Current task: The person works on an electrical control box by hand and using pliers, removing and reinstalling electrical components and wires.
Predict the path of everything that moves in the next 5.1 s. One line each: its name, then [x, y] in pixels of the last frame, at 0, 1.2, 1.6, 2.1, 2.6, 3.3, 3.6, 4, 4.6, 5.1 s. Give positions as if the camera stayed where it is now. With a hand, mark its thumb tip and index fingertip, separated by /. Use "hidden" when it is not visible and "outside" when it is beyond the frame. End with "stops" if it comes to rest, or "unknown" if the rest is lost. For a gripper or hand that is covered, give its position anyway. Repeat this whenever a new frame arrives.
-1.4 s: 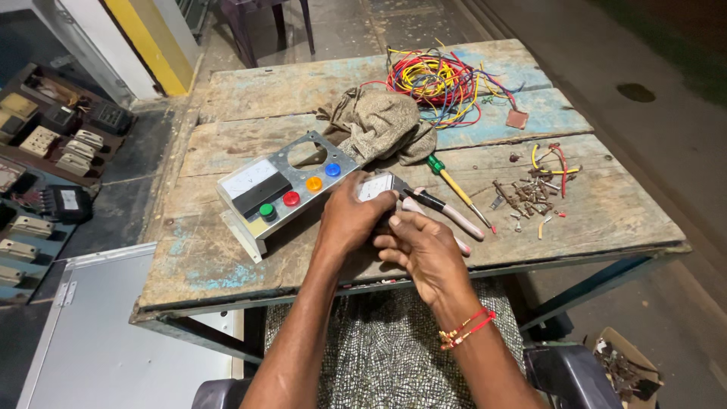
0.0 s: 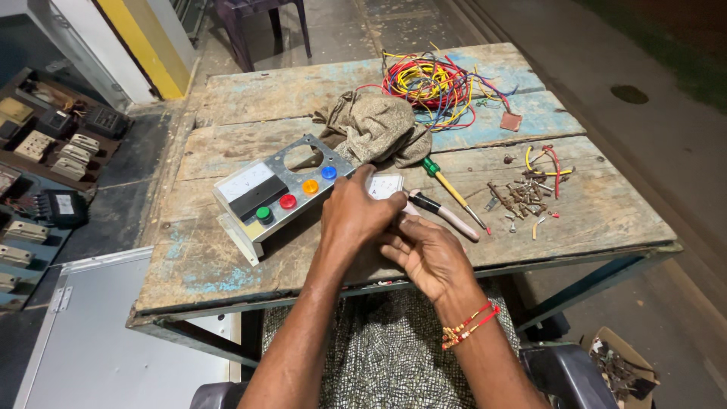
black analog panel meter with white dial: [384, 189] [355, 215] [355, 217] [346, 222] [338, 220] stops
left hand: [401, 197]/[366, 164] [347, 205]/[351, 191] [347, 210]/[344, 189] [334, 213]/[349, 190] [308, 207]/[350, 191] [304, 206]/[343, 196] [304, 207]/[337, 198] stops
right hand: [406, 220]/[396, 217] [404, 226]/[398, 221] [417, 213]/[410, 213] [397, 229]/[401, 227] [397, 229]/[399, 225] [361, 244]/[364, 234] [356, 242]/[365, 239] [357, 242]/[367, 240] [362, 247]/[364, 225] [359, 246]/[370, 247]

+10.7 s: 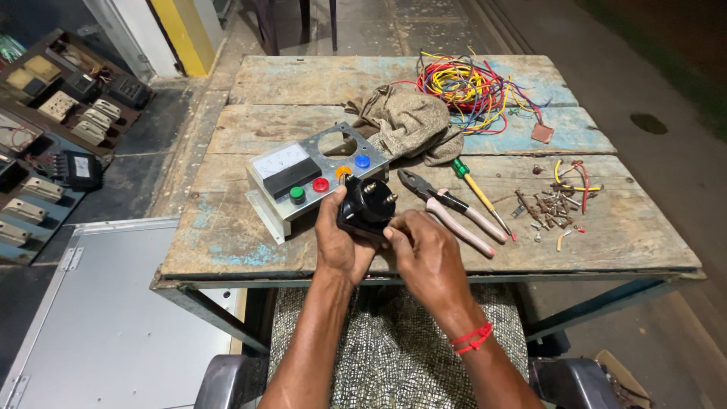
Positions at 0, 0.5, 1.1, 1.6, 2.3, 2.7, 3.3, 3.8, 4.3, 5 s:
black analog panel meter with white dial: [366, 208] [366, 209] [396, 195] [415, 181] [366, 202] [370, 210] [388, 209] [400, 216] stops
left hand: [337, 190]/[369, 186] [337, 189]/[377, 188] [387, 179]/[395, 179] [438, 189]/[390, 154] [338, 190]/[366, 185] [363, 196]/[378, 190] [397, 233]/[392, 191] [413, 246]/[406, 196] stops
right hand: [391, 229]/[395, 226] [428, 232]/[433, 233] [443, 199]/[410, 199] [442, 198]/[404, 188] [433, 212]/[422, 202] [421, 229]/[410, 217] [435, 198]/[427, 196] [428, 194]/[426, 205] [437, 196]/[438, 198] [431, 201]/[433, 205]

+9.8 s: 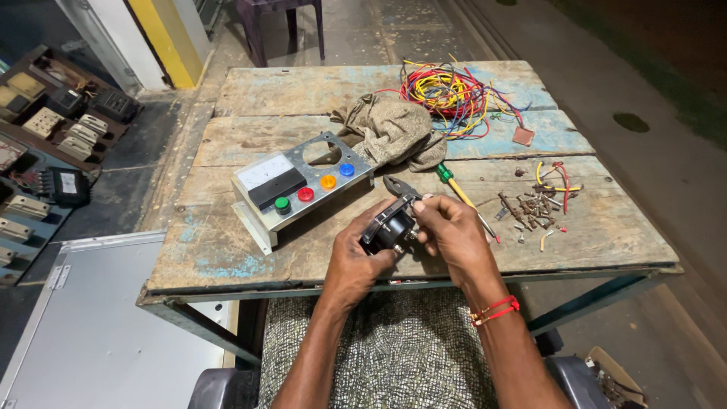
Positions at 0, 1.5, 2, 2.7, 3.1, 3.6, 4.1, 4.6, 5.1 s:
black analog panel meter with white dial: [387, 226] [389, 226] [394, 227] [393, 228] [388, 228] [373, 226] stops
left hand: [393, 257]/[388, 201] [392, 256]/[386, 204] [391, 256]/[395, 206] [382, 260]/[399, 204] [385, 258]/[388, 205] [384, 246]/[375, 208] [379, 250]/[376, 208] [380, 248]/[373, 208] [382, 243]/[376, 205]
right hand: [417, 205]/[414, 215] [427, 214]/[419, 214] [420, 211]/[411, 216] [424, 207]/[417, 213] [421, 205]/[419, 217] [411, 233]/[420, 234] [387, 215]/[391, 205] [382, 229]/[387, 224] [381, 235]/[387, 230]

